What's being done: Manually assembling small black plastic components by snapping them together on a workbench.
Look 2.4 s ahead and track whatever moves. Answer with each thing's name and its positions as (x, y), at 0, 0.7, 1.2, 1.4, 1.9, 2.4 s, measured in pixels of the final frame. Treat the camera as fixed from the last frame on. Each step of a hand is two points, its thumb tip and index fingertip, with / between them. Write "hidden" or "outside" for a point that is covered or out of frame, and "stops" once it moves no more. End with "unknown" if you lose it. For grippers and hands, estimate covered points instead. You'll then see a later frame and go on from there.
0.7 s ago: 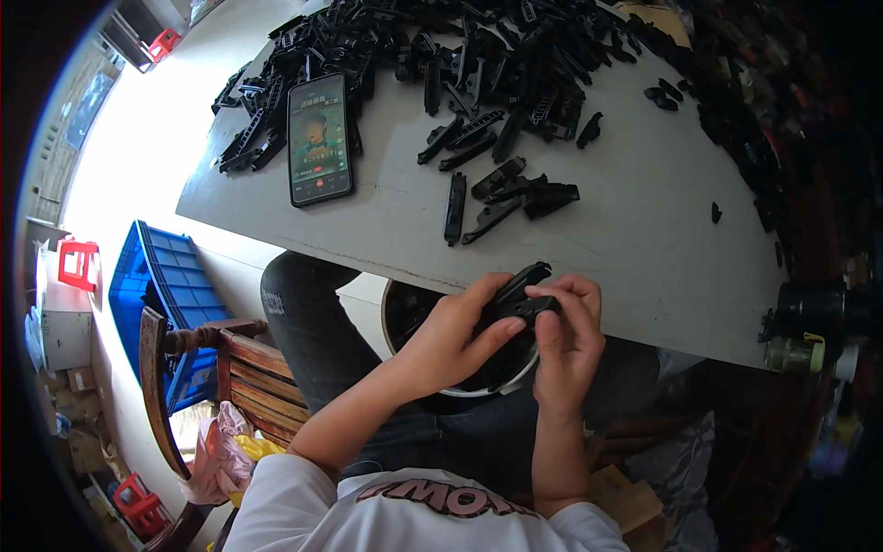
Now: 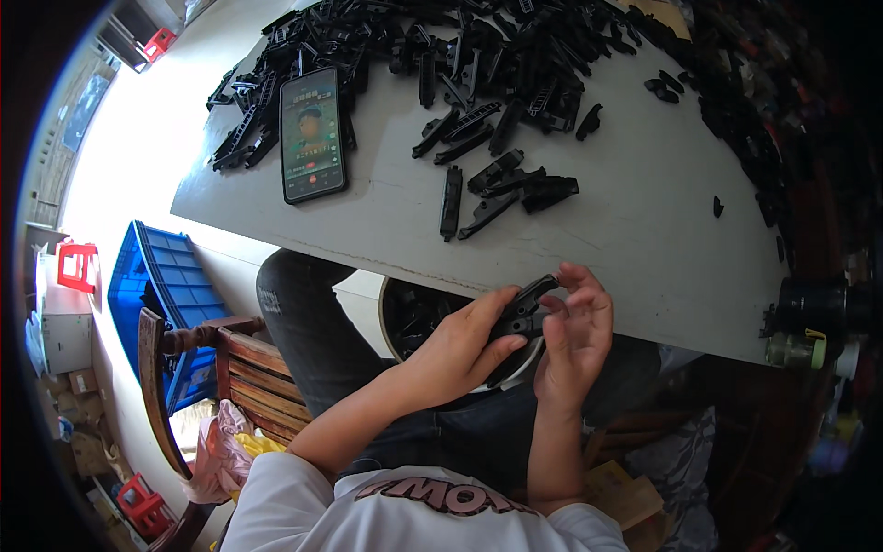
black plastic clip assembly: (526, 308) (543, 290) hidden hidden hidden hidden
slim black plastic clip part: (488, 213) (488, 213) (481, 205) (479, 232) (540, 267) (534, 298)
wide black plastic clip part: (552, 188) (552, 188) (581, 185) (602, 235) (571, 294) (569, 304)
left hand: (519, 337)/(513, 286) (526, 319)/(528, 274) (460, 225)/(458, 201) (483, 235)/(475, 217) (527, 276)/(520, 255) (536, 323)/(533, 292)
right hand: (543, 320)/(566, 294) (562, 286)/(571, 252) (583, 194)/(592, 173) (618, 237)/(617, 221) (582, 289)/(589, 286) (561, 304)/(564, 282)

